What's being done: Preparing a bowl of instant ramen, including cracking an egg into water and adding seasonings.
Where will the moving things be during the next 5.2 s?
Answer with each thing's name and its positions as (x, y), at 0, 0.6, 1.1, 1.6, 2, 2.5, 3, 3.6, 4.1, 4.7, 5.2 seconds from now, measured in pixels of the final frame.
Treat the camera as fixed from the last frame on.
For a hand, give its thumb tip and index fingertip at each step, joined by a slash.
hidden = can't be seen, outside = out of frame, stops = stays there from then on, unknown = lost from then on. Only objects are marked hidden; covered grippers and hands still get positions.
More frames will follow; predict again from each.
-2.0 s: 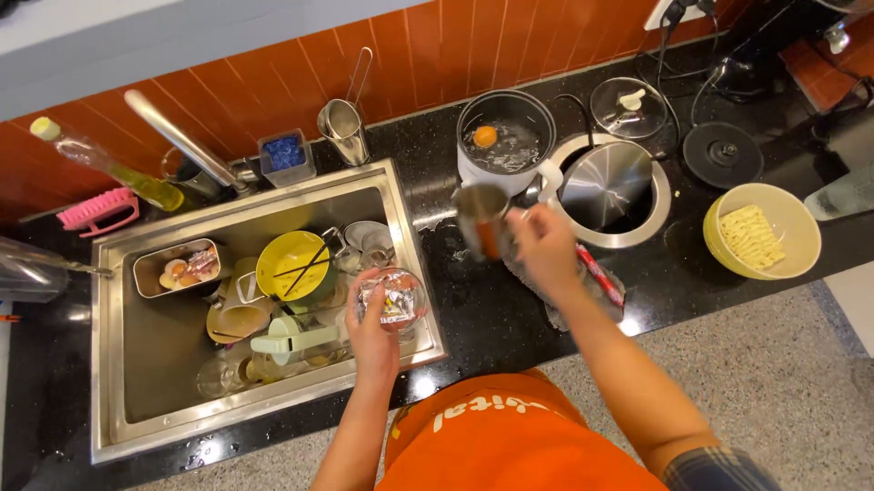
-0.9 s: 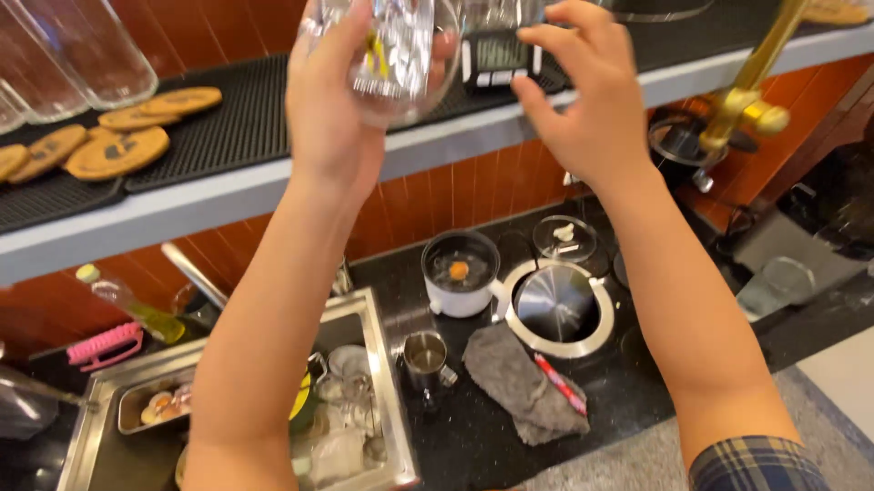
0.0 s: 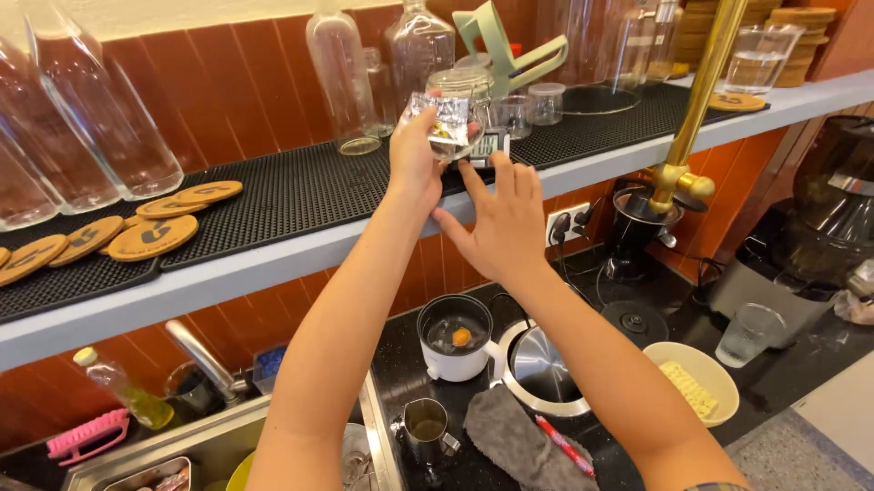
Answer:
right hand: (440, 212)/(465, 159) (439, 211)/(465, 163) (446, 205)/(470, 158) (448, 211)/(467, 163) (450, 209)/(467, 159) (460, 205)/(475, 161) (454, 207)/(468, 158) (449, 212)/(466, 163) (446, 213)/(466, 165) stops

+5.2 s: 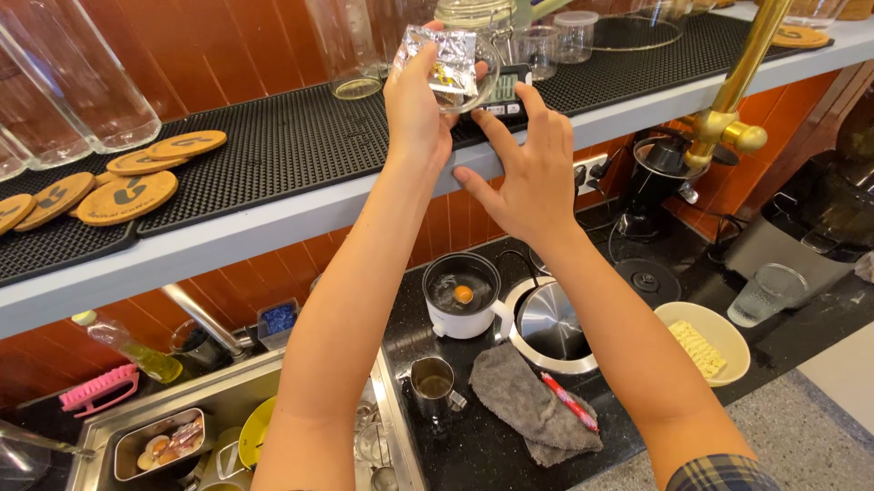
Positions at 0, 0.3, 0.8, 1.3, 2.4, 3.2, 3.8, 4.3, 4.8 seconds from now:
small clear glass bowl: (457, 74) (459, 81) (455, 82) (414, 178) outside outside stops
silver foil seasoning packet: (444, 60) (445, 68) (442, 67) hidden outside outside outside outside outside
left hand: (429, 48)/(442, 25) (430, 53)/(443, 31) (427, 55)/(436, 36) (373, 141)/(385, 149) outside outside outside outside/(465, 490) outside

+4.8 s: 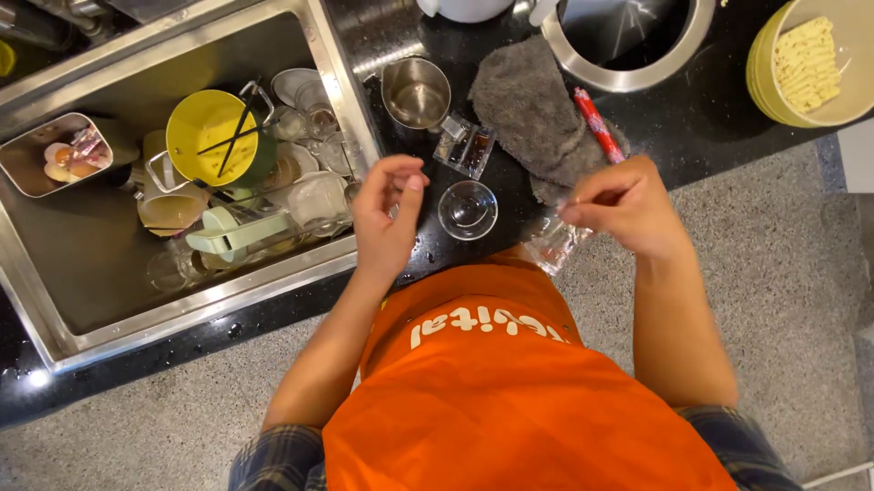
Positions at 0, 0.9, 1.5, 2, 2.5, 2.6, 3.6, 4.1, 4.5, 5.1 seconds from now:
silver foil seasoning packet: (556, 239) (486, 214) (511, 211) (485, 226) (446, 238) (429, 241) (316, 252) (296, 246) (309, 251) (323, 238)
left hand: (417, 174)/(417, 159) (468, 185)/(474, 189) (426, 190)/(429, 159) (474, 207)/(476, 204) (442, 234)/(430, 231) (426, 235)/(415, 232) (316, 251)/(314, 245) (303, 250)/(296, 235) (316, 249)/(311, 252) (324, 237)/(323, 226)
right hand: (556, 201)/(562, 201) (527, 187)/(507, 164) (529, 189)/(538, 200) (498, 186)/(500, 199) (452, 223)/(460, 220) (437, 222)/(446, 219) (312, 238)/(321, 236) (295, 224)/(306, 225) (297, 240)/(313, 233) (333, 188)/(343, 206)

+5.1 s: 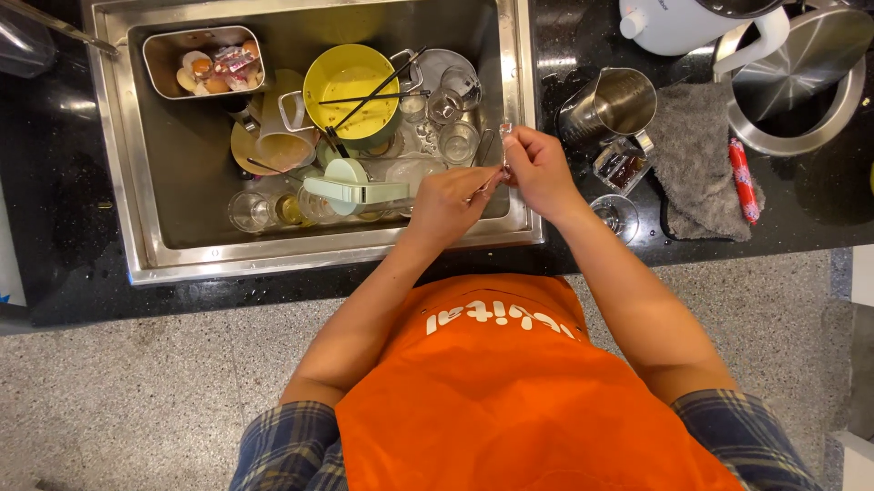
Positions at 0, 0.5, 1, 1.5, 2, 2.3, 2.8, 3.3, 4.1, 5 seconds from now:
silver foil seasoning packet: (482, 188) (461, 179) (325, 177) (286, 182) (318, 144) (452, 182) (628, 210) (642, 219) (649, 215) (661, 212)
thin strip of foil: (507, 139) (546, 94) (433, 145) (285, 75) hidden hidden hidden hidden hidden hidden
left hand: (495, 186)/(499, 174) (472, 172)/(474, 163) (329, 166)/(335, 160) (298, 175)/(289, 166) (333, 143)/(323, 120) (464, 186)/(459, 146) (606, 216)/(602, 203) (632, 211)/(604, 197) (628, 207)/(616, 198) (643, 213)/(654, 202)
right hand: (504, 143)/(505, 164) (542, 103)/(540, 127) (431, 145)/(434, 158) (287, 68)/(293, 78) (381, 115)/(378, 112) (487, 189)/(485, 168) (648, 219)/(648, 217) (665, 229)/(669, 227) (670, 243)/(675, 218) (680, 223)/(678, 213)

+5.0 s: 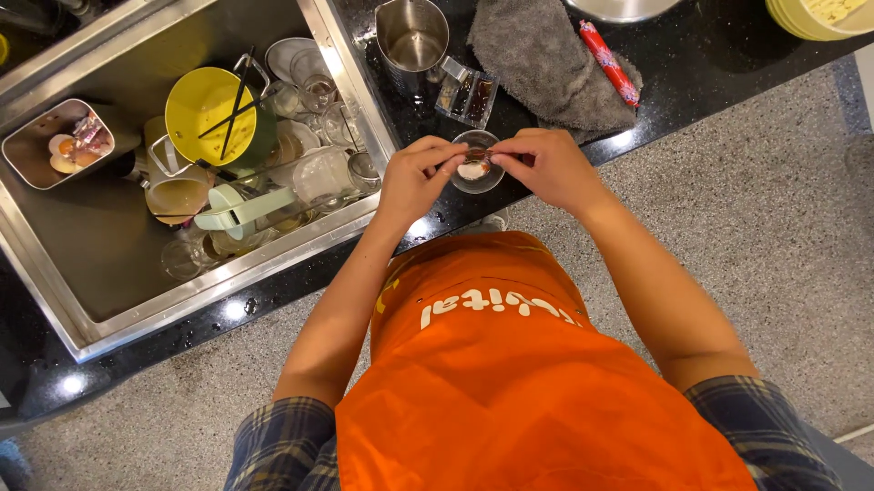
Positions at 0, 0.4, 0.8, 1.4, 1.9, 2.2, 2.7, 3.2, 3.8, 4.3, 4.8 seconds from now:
silver foil seasoning packet: (477, 155) (474, 155) (472, 156) (473, 156) (475, 155) (471, 155) (479, 150) (476, 154) (468, 151) (469, 142) (523, 104)
left hand: (461, 162)/(466, 147) (457, 165)/(458, 157) (459, 164)/(464, 151) (460, 165)/(461, 157) (461, 160)/(463, 151) (467, 164)/(467, 147) (468, 161)/(471, 151) (468, 161)/(471, 147) (468, 161)/(466, 152) (461, 168)/(446, 133) (312, 183)/(343, 143)
right hand: (497, 161)/(494, 151) (497, 160)/(496, 150) (494, 161)/(491, 151) (492, 158)/(491, 151) (488, 160)/(489, 152) (488, 161)/(488, 152) (490, 157)/(491, 148) (487, 158)/(487, 150) (486, 160)/(486, 147) (485, 153)/(484, 141) (511, 132)/(513, 118)

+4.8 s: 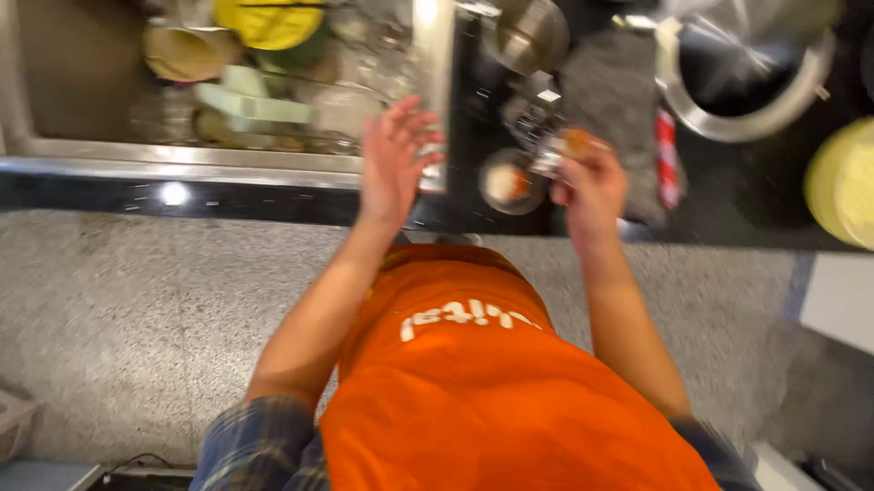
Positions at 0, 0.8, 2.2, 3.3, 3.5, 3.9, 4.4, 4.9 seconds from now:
silver foil seasoning packet: (561, 151) (230, 0) outside stops
red wrapped sausage stick: (666, 158) (666, 158) (666, 158) (666, 158) (666, 158) (666, 158) (666, 158) (635, 68)
grey cloth: (612, 112) (612, 112) (612, 112) (612, 112) (612, 112) (612, 112) (603, 11) outside
left hand: (374, 119)/(417, 99) (117, 124)/(124, 113) outside outside outside (315, 48)/(308, 30) (547, 176)/(544, 178) (630, 60)/(625, 46)
right hand: (565, 162)/(572, 151) (174, 9)/(187, 2) outside (350, 60)/(356, 57) (336, 80)/(336, 38) (355, 96)/(349, 71) (596, 92)/(609, 77) (593, 110)/(613, 81)

